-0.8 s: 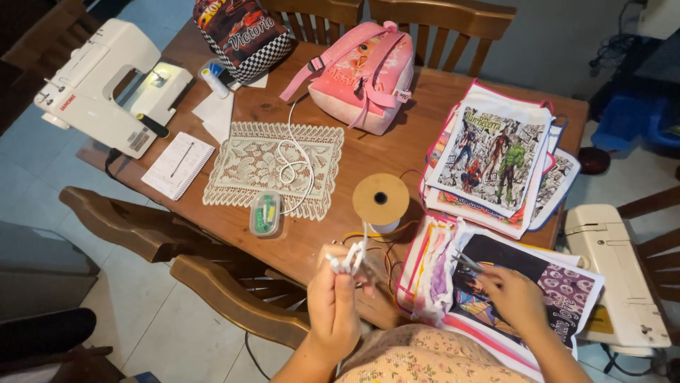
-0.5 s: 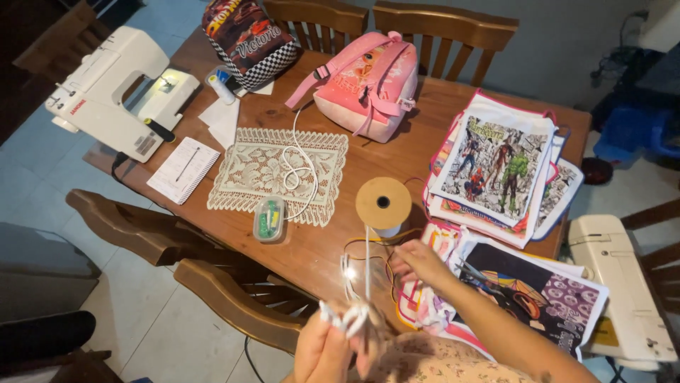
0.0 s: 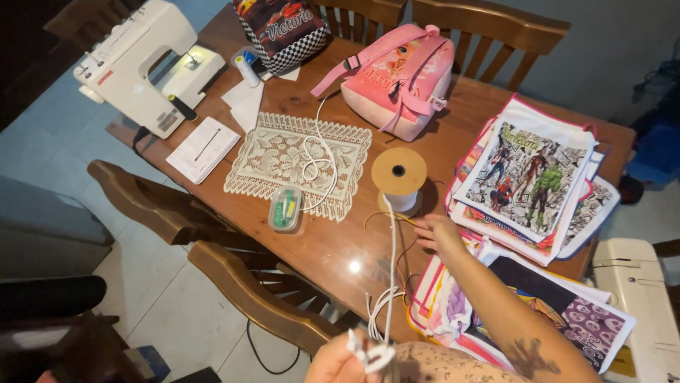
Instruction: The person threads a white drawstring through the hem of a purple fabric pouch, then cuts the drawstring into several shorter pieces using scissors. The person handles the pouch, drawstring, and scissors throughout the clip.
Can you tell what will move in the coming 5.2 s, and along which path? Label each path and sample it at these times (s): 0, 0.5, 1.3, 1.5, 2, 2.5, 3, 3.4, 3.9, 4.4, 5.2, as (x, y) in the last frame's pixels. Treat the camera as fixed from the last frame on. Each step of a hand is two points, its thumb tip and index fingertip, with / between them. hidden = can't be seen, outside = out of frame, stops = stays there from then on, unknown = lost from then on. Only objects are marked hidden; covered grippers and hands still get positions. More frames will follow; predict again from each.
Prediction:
white drawstring bundle: (372, 351) (353, 262) (290, 251) (292, 253) (369, 279) (406, 257) (400, 248) (397, 245) (404, 238) (404, 230) (410, 234)
black-handled scissors: (507, 298) (507, 298) (507, 298) (507, 298) (507, 298) (507, 298) (507, 298) (508, 301) (509, 303) (500, 302) (468, 313)
purple and black printed pouch: (547, 314) (547, 314) (547, 314) (547, 314) (547, 314) (547, 314) (547, 314) (547, 314) (547, 314) (514, 289) (518, 294)
left hand: (364, 352)/(376, 344) (305, 228)/(313, 240) (138, 269)/(136, 269) (157, 274)/(149, 274) (405, 255)/(411, 250) (401, 261)/(407, 274) (399, 251)/(407, 257) (393, 250)/(401, 260) (402, 246)/(413, 255) (401, 239)/(413, 247) (409, 242)/(417, 252)
right hand: (427, 223)/(424, 216) (394, 269)/(378, 271) (432, 230)/(424, 227) (444, 226)/(437, 220) (416, 269)/(410, 268) (425, 255)/(423, 248) (402, 257)/(405, 249) (467, 278)/(471, 274) (519, 328)/(533, 316) (509, 328)/(525, 320) (494, 346)/(447, 344)

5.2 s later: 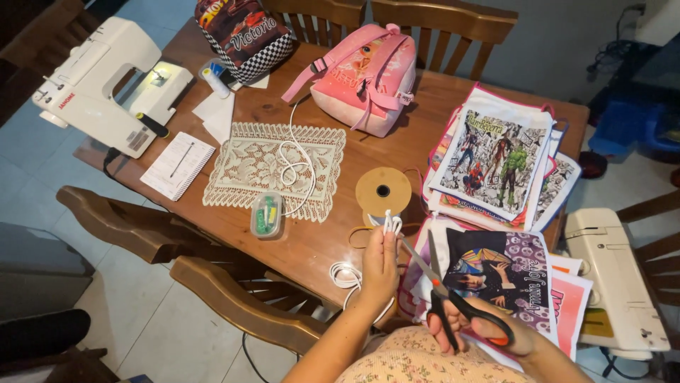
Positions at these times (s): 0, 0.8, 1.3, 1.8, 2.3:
white drawstring bundle: (390, 226) (386, 227) (380, 199) (367, 202) (325, 252)
black-handled scissors: (446, 293) (456, 261) (493, 287) hidden hidden
left hand: (389, 233)/(399, 243) (384, 237)/(395, 243) (377, 209)/(390, 220) (359, 213)/(377, 224) (320, 271)/(344, 275)
right hand: (477, 322)/(435, 327) (448, 281)/(465, 285) (504, 310)/(513, 292) (432, 255)/(431, 244) (405, 182)/(420, 172)

